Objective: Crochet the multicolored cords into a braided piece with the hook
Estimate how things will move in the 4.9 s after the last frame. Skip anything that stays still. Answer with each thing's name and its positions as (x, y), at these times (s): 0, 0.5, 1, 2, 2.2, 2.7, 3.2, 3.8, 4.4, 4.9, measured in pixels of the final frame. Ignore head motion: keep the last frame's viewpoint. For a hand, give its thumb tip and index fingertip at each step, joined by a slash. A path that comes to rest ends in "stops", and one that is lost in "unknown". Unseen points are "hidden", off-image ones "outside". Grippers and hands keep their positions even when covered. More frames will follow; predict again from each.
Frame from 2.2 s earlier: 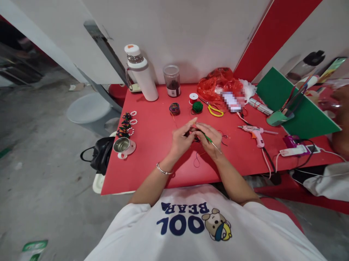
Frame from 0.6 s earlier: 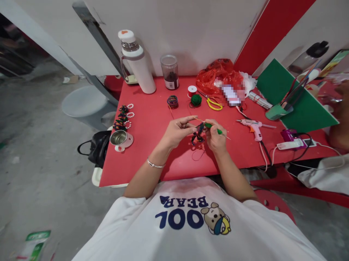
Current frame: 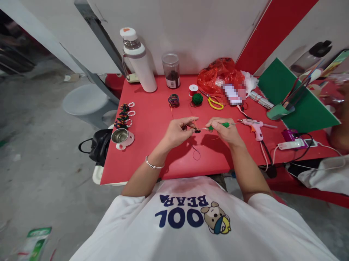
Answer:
green-handled crochet hook: (219, 126) (218, 127) (214, 129) (217, 134) (216, 128) (216, 131) (215, 125) (219, 132) (217, 136) (219, 133)
multicolored crocheted cord piece: (194, 130) (195, 135) (198, 137) (199, 131) (198, 132) (199, 132) (196, 131) (195, 128) (193, 132) (199, 132)
left hand: (193, 132)/(198, 119) (194, 135)/(200, 119) (200, 133)/(201, 121) (200, 129)/(196, 110) (198, 129)/(195, 110) (200, 128)/(199, 114) (197, 128)/(196, 112) (195, 126)/(193, 111) (196, 129)/(195, 120) (201, 128)/(200, 117)
right hand: (211, 123)/(206, 127) (211, 124)/(206, 127) (206, 128)/(201, 129) (208, 126)/(204, 131) (210, 122)/(205, 126) (211, 126)/(204, 126) (211, 120)/(202, 123) (205, 127)/(201, 129) (204, 134)/(201, 131) (209, 125)/(204, 127)

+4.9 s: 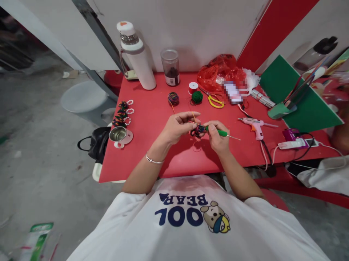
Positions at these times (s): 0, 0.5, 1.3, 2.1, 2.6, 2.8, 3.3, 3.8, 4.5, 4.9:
green-handled crochet hook: (219, 132) (210, 140) (225, 135) (228, 134) (216, 134) (210, 138) (220, 130) (225, 129) (210, 141) (211, 141)
multicolored crocheted cord piece: (197, 131) (196, 135) (193, 135) (192, 139) (197, 132) (197, 133) (197, 134) (195, 133) (194, 126) (194, 136)
left hand: (199, 127)/(199, 115) (203, 126)/(199, 113) (198, 129)/(197, 118) (195, 135)/(201, 126) (201, 129)/(201, 113) (203, 127)/(198, 110) (197, 133)/(201, 118) (194, 132)/(199, 118) (195, 125)/(195, 110) (199, 127)/(198, 113)
right hand: (208, 124)/(203, 126) (201, 134)/(197, 127) (209, 138)/(205, 129) (213, 139)/(208, 134) (204, 130)/(200, 127) (201, 133)/(198, 127) (213, 130)/(205, 129) (212, 131)/(207, 132) (199, 135)/(194, 131) (197, 139)/(197, 132)

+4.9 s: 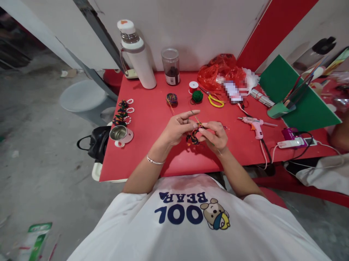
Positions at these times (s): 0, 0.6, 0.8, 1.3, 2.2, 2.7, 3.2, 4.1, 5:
green-handled crochet hook: (212, 140) (222, 128) (214, 134) (219, 134) (220, 138) (227, 136) (227, 137) (227, 134) (220, 136)
left hand: (200, 126)/(199, 112) (199, 129)/(202, 115) (201, 127)/(201, 111) (199, 124)/(197, 109) (199, 128)/(200, 117) stops
right hand: (198, 138)/(198, 131) (220, 125)/(209, 129) (204, 130)/(200, 126) (207, 134)/(202, 126) (205, 140)/(200, 131) (213, 140)/(206, 134) (211, 139)/(205, 134) (213, 135)/(207, 131) (207, 138)/(202, 129)

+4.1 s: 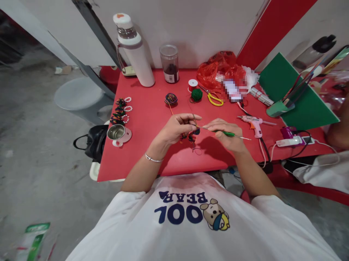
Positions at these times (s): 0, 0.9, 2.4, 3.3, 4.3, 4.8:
green-handled crochet hook: (227, 133) (221, 135) (220, 123) (219, 136) (210, 139) (221, 135)
left hand: (199, 130)/(201, 120) (200, 128)/(199, 118) (199, 127)/(200, 117) (195, 128)/(197, 120) (204, 122)/(199, 113) (199, 126)/(198, 116)
right hand: (213, 135)/(207, 130) (207, 137)/(202, 128) (215, 123)/(207, 125) (204, 139)/(199, 133) (200, 133)/(197, 127) (207, 139)/(201, 130)

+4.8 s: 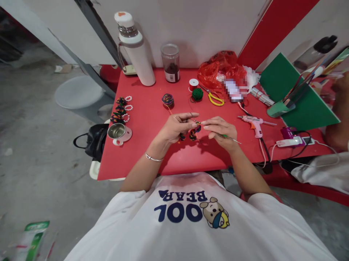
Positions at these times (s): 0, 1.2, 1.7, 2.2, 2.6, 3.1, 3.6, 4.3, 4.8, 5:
green-handled crochet hook: (222, 135) (219, 137) (229, 135) (211, 138) (220, 125) (216, 136) (220, 134) (217, 131) (211, 137) (216, 136)
left hand: (200, 125)/(199, 116) (202, 126)/(201, 117) (197, 129)/(200, 122) (208, 124)/(204, 113) (201, 130)/(202, 121) (197, 124)/(196, 117) (195, 128)/(196, 122) (201, 124)/(200, 117) stops
right hand: (207, 138)/(202, 129) (204, 137)/(202, 127) (213, 139)/(209, 131) (202, 132)/(201, 123) (216, 126)/(206, 127) (201, 135)/(197, 129) (208, 134)/(202, 131) (206, 127)/(200, 125) (202, 133)/(199, 125) (203, 135)/(200, 125)

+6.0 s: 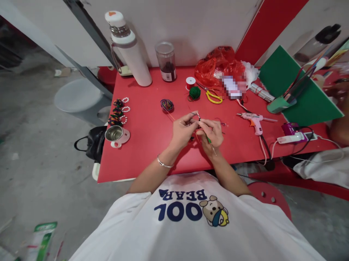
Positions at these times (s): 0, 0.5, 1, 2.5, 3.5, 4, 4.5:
green-handled crochet hook: (208, 138) (226, 133) (215, 129) (212, 141) (214, 134) (219, 131) (228, 130)
left hand: (203, 121)/(200, 113) (198, 127)/(199, 121) (202, 125)/(201, 115) (198, 123)/(197, 116) (198, 124)/(199, 114) (198, 126)/(199, 118) (192, 127)/(196, 121)
right hand: (199, 132)/(197, 123) (208, 136)/(205, 127) (210, 127)/(203, 122) (198, 136)/(196, 130) (203, 129)/(198, 123) (209, 133)/(202, 126) (213, 137)/(205, 130)

